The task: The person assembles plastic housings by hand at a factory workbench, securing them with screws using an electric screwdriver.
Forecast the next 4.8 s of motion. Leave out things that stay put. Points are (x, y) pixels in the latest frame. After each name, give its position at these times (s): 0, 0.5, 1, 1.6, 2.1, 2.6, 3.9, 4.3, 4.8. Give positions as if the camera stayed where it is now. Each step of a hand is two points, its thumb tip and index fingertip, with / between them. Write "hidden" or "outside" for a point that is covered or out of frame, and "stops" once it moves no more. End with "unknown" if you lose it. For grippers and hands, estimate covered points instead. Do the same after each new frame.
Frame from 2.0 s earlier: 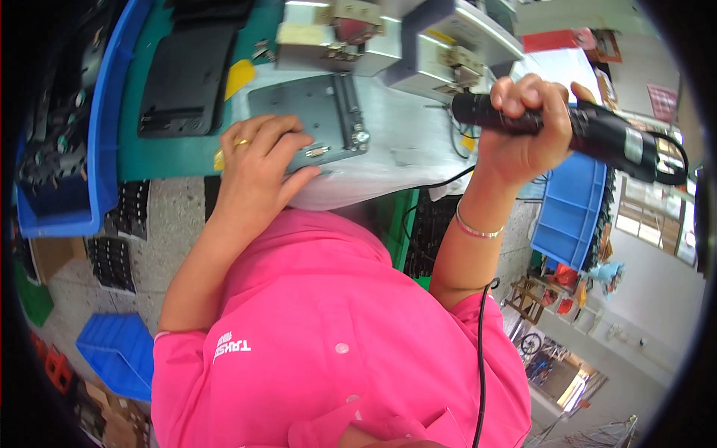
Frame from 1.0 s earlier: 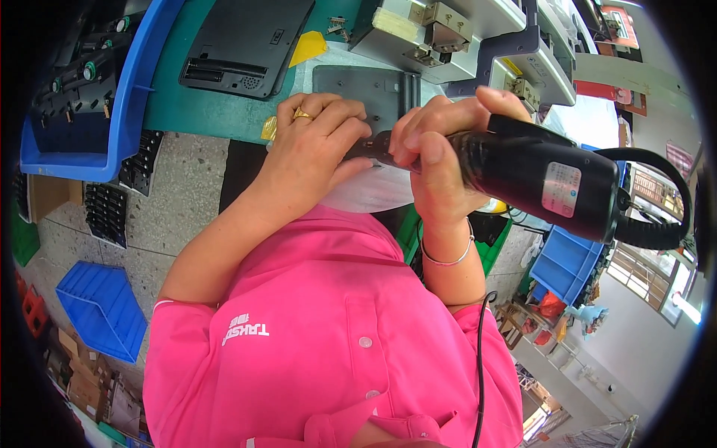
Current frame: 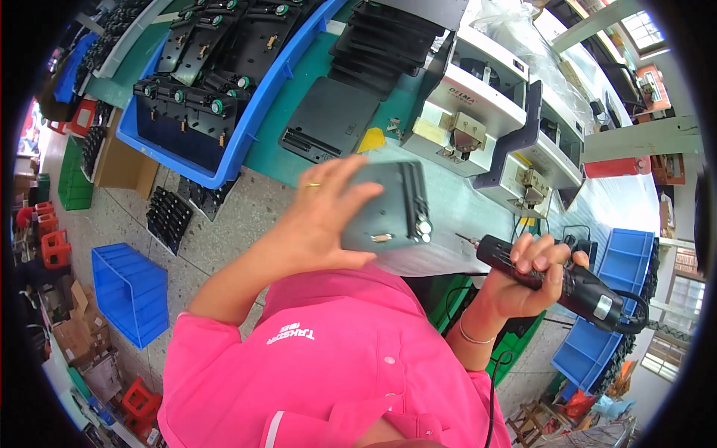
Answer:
black electric screwdriver: (551, 278) (535, 267) (535, 260) (521, 248) (527, 250) (519, 260) (565, 193) (560, 165) (559, 152)
black plastic housing: (379, 206) (325, 113) (327, 131) (323, 126) (330, 121) stops
black plastic housing: hidden hidden hidden hidden (201, 124) (202, 120) (300, 112) (398, 205) (396, 190)
left hand: (361, 252)/(378, 188) (331, 149)/(294, 80) (296, 112)/(360, 128) (321, 98)/(363, 136) (207, 112)/(167, 74) (240, 116)/(177, 86) (319, 149)/(281, 45) (409, 248)/(452, 187) (412, 229)/(438, 173)
right hand: (559, 270)/(586, 249) (526, 249)/(557, 229) (526, 246)/(556, 224) (506, 232)/(533, 213) (521, 233)/(542, 218) (512, 240)/(537, 224) (557, 159)/(588, 155) (530, 125)/(569, 117) (526, 114)/(560, 102)

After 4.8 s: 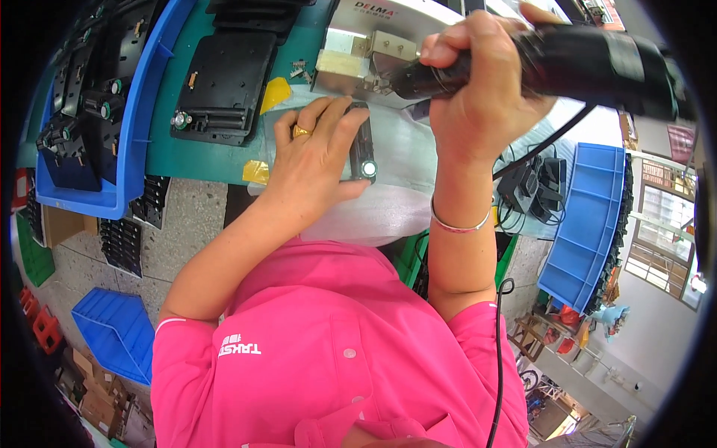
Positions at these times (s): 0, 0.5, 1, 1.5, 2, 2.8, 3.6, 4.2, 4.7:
black electric screwdriver: (532, 65) (504, 155) (493, 153) (455, 156) (513, 170) (520, 156) (555, 177) (515, 162) (498, 148)
left hand: (352, 183)/(367, 112) (347, 198)/(363, 179) (344, 191)/(365, 177) stops
right hand: (478, 16)/(525, 2) (477, 124)/(515, 97) (448, 127)/(488, 88) (391, 124)/(423, 108) (505, 145)/(550, 105) (573, 196)/(544, 93) (646, 260)/(609, 95) (599, 215)/(550, 76) (561, 180)/(508, 76)

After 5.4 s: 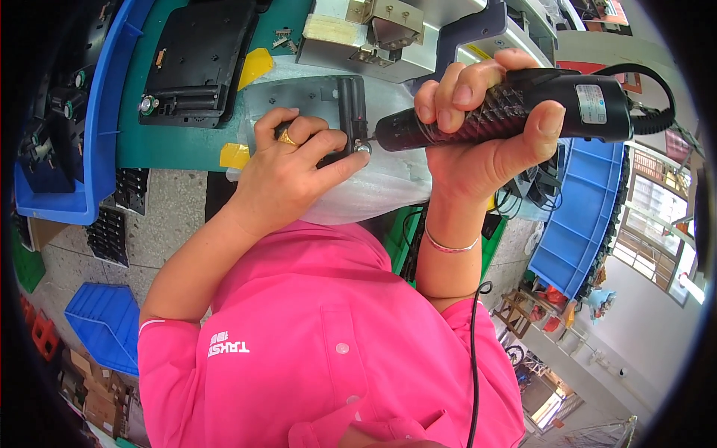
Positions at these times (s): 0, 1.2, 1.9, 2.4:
black electric screwdriver: (506, 112) (530, 158) (520, 161) (524, 180)
right hand: (575, 132)/(508, 47) (610, 248)/(580, 79) (581, 268)/(554, 79) (589, 294)/(587, 101)

